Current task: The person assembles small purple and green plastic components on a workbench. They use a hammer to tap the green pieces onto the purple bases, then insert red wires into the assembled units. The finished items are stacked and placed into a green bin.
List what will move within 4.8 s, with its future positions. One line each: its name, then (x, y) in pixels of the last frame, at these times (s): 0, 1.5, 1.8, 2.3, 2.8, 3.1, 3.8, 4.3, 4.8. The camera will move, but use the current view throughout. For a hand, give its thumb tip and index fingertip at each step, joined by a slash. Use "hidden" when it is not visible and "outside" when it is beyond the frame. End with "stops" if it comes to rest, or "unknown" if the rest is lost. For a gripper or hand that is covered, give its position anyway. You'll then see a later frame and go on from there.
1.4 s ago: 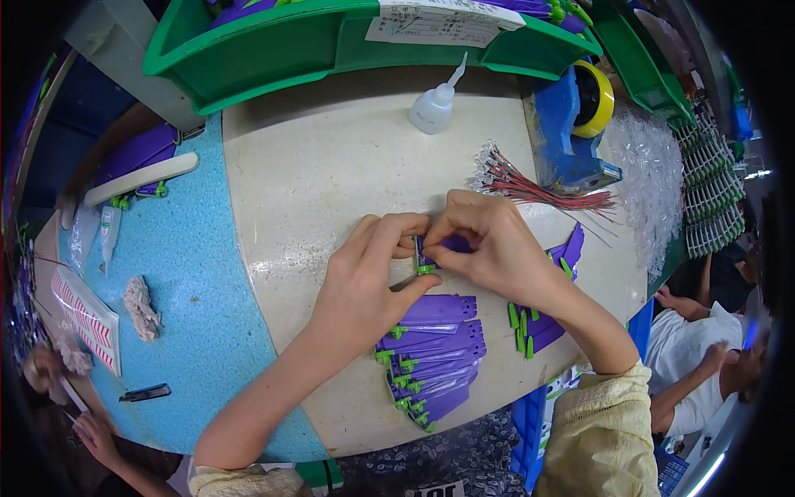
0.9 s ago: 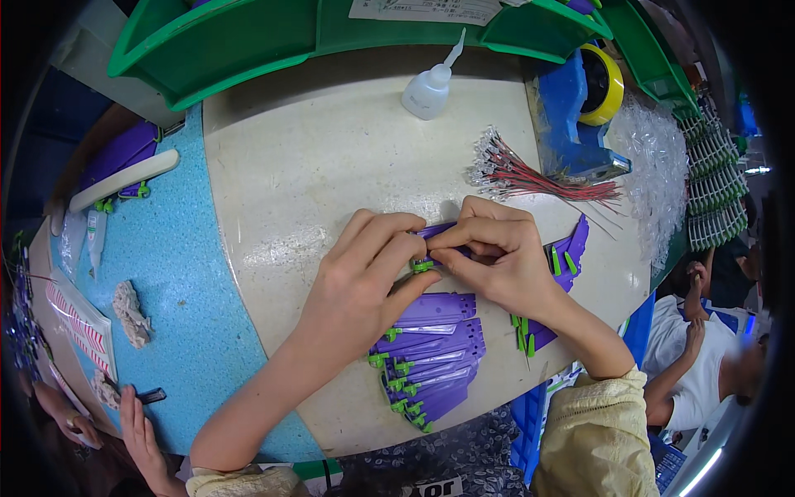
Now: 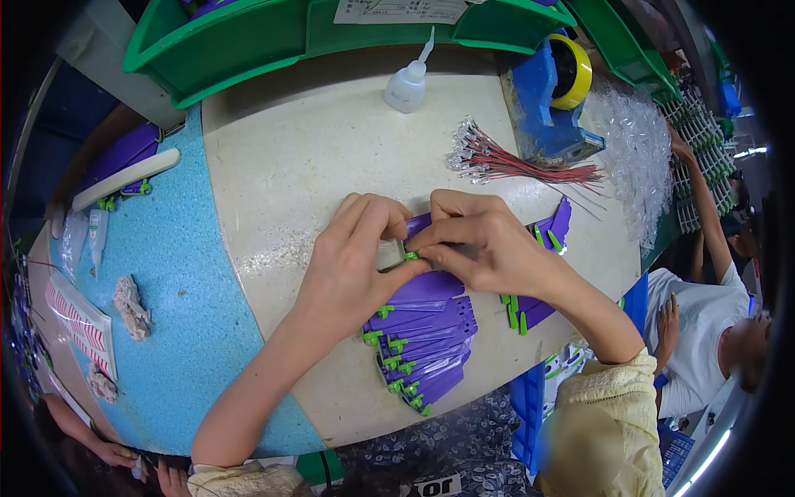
purple plastic wing with green fitting: (422, 231) (429, 208) (427, 209) (427, 212) (410, 224) (418, 192) (412, 170) stops
purple plastic wing with green fitting: (425, 288) (425, 288) (425, 288) (425, 288) (425, 288) (425, 288) (425, 288) (422, 241) (421, 241)
thin red wire with LED: (411, 248) hidden hidden hidden hidden (433, 188) (423, 182) stops
thin red wire with LED: hidden hidden hidden hidden hidden hidden (443, 240) (401, 234) (410, 253)
left hand: (416, 265)/(400, 226) (412, 269)/(401, 245) (410, 265)/(395, 246) (416, 261)/(431, 178) (413, 259)/(410, 181) (388, 261)/(393, 209) (432, 263)/(432, 221) (407, 267)/(402, 209) (414, 271)/(404, 226)
right hand: (431, 254)/(428, 250) (583, 127)/(585, 138) (585, 151)/(578, 164) (441, 249)/(424, 231) (422, 222)/(435, 226) (476, 161)/(472, 159) (451, 251)/(459, 235) (415, 239)/(414, 230) (430, 262)/(416, 253)

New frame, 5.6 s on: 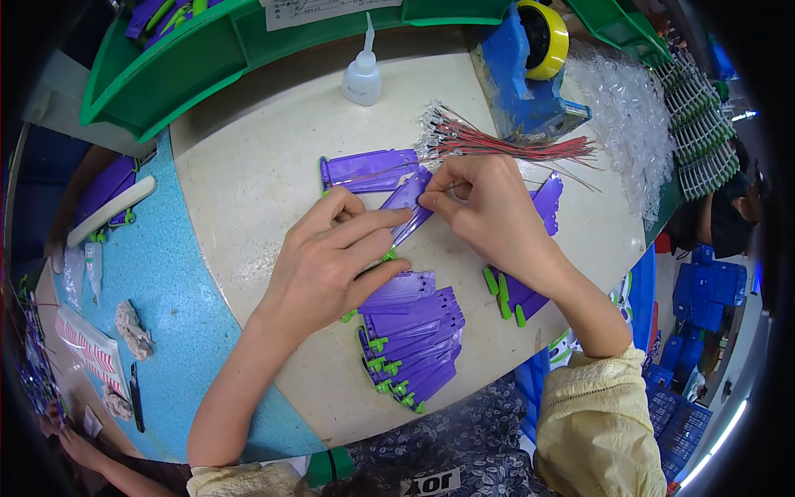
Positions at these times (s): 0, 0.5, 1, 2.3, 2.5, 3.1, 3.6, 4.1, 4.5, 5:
purple plastic wing with green fitting: (404, 209) (411, 201) (397, 203) (373, 228) (390, 202) (356, 185) stops
purple plastic wing with green fitting: (397, 290) (397, 290) (397, 290) (397, 290) (397, 290) (419, 235) (418, 235) (398, 240) (397, 243) (411, 212)
thin red wire with LED: (416, 204) (426, 184) (436, 164) hidden hidden (405, 177) stops
thin red wire with LED: hidden hidden hidden hidden hidden hidden (416, 274) (390, 249) (390, 258) (422, 210)
left hand: (397, 270)/(371, 257) (398, 265)/(383, 244) (393, 267)/(362, 255) (398, 256)/(376, 179) (359, 238)/(358, 189) (389, 265)/(396, 236) (400, 282)/(384, 233) (396, 272)/(380, 214) (396, 270)/(385, 230) (399, 272)/(382, 258)
right hand: (432, 199)/(435, 196) (448, 168)/(453, 158) (567, 122)/(562, 138) (400, 234)/(404, 244) (459, 120)/(459, 116) (456, 103)/(462, 103) (453, 271)/(453, 265) (405, 257)/(400, 250) (415, 259)/(403, 253) (450, 193)/(448, 177)

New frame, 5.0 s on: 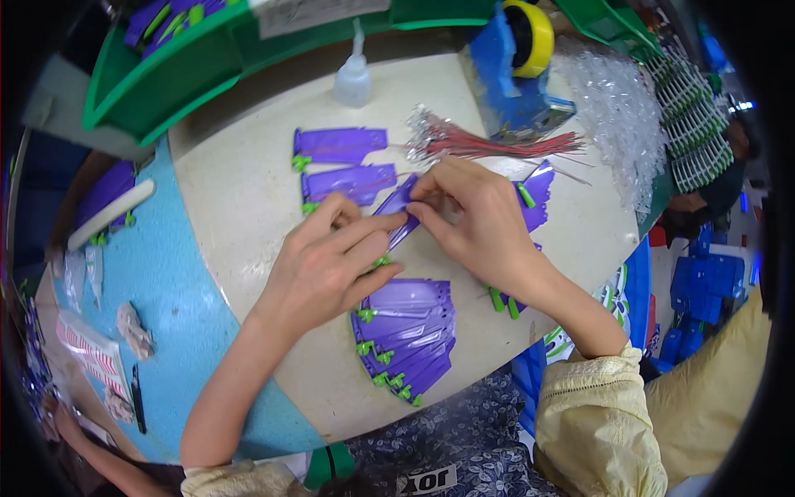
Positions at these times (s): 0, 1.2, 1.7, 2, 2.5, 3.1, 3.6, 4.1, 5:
purple plastic wing with green fitting: (348, 186) (348, 186) (348, 186) (344, 170) (337, 187) stops
purple plastic wing with green fitting: (397, 211) (386, 213) (362, 237) (375, 204) (367, 198) stops
purple plastic wing with green fitting: (407, 296) (407, 296) (407, 296) (407, 296) (385, 263) (398, 259) (399, 256) (394, 252) (388, 247)
thin red wire with LED: (409, 209) (427, 187) (424, 192) (422, 195) (411, 196) stops
thin red wire with LED: hidden hidden hidden hidden (404, 251) (385, 258) (384, 257) (387, 269) (385, 266)
left hand: (388, 269)/(372, 257) (385, 266)/(382, 235) (391, 265)/(363, 194) (346, 231)/(358, 171) (370, 290)/(363, 266) (390, 285)/(370, 242) (389, 287)/(371, 263) (389, 291)/(374, 270) (391, 283)/(367, 258)
right hand: (434, 191)/(432, 175) (417, 228)/(409, 210) (383, 248)/(389, 246) (440, 110)/(447, 109) (438, 258)/(427, 247) (401, 266)/(397, 257) (401, 259)/(401, 252) (402, 273)/(394, 266) (396, 273)/(388, 267)

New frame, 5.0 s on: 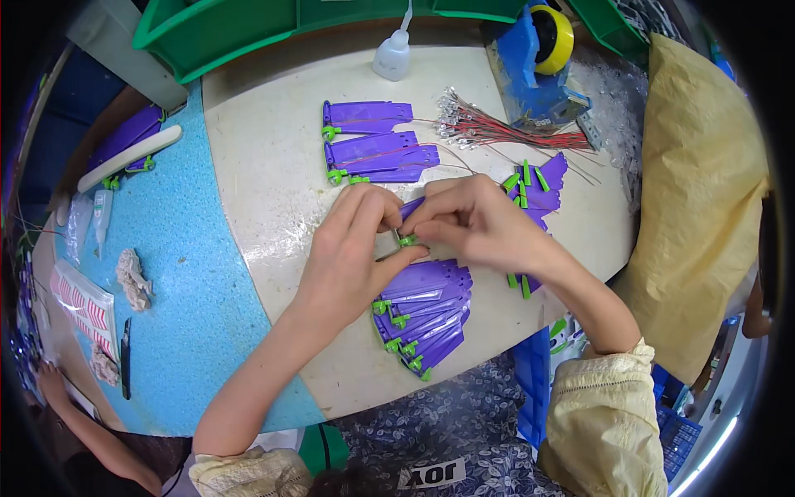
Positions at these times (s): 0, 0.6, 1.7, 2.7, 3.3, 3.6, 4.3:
purple plastic wing with green fitting: (414, 214) (432, 206) (426, 205) (415, 217) stops
thin red wire with LED: (410, 231) (439, 208) (456, 175) (423, 215) (429, 218) (434, 214) hidden
left hand: (413, 250)/(395, 218) (417, 259)/(399, 237) (413, 251)/(425, 196) (414, 254)/(394, 203) (415, 255)/(394, 206) (415, 255)/(398, 210) (412, 254)/(402, 208)
right hand: (420, 240)/(412, 233) (456, 191)/(458, 183) (438, 238)/(421, 214) (434, 197)/(435, 187) (444, 217)/(444, 202) (443, 200)/(435, 184) (439, 215)/(440, 197)

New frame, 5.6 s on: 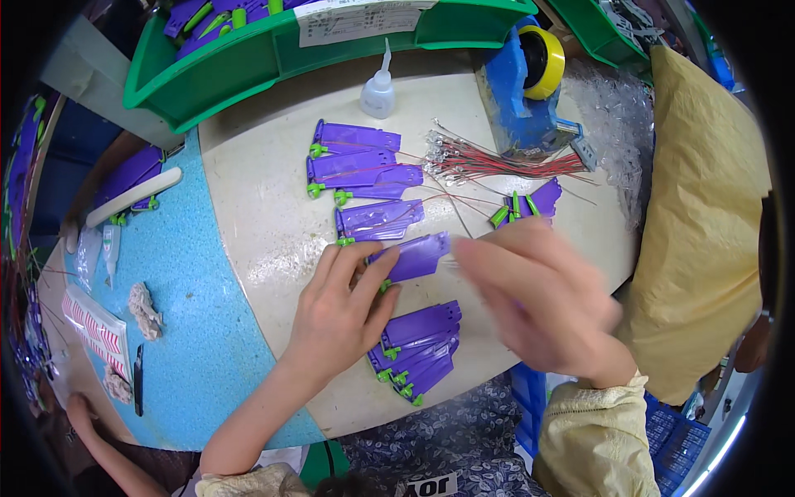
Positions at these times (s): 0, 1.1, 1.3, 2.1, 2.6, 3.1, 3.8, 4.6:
purple plastic wing with green fitting: (410, 258) (410, 267) (413, 273) (414, 264) (420, 254) (423, 244) (415, 252) (421, 248)
thin red wire with LED: (457, 220) (404, 276) (395, 266) (406, 278) (426, 256) (437, 243) (453, 225) (458, 220)
left hand: (388, 293)/(392, 256) (402, 295)/(396, 246) (402, 296)/(397, 247) (408, 298)/(404, 253) (410, 301)/(402, 268) (413, 300)/(401, 285) (418, 296)/(424, 235) (412, 296)/(423, 261)
right hand: (470, 260)/(471, 246) (412, 282)/(413, 274) (407, 270)/(411, 264) (423, 288)/(411, 280) (433, 268)/(439, 266) (516, 188)/(520, 172) (470, 277)/(455, 260) (478, 190)/(485, 181)

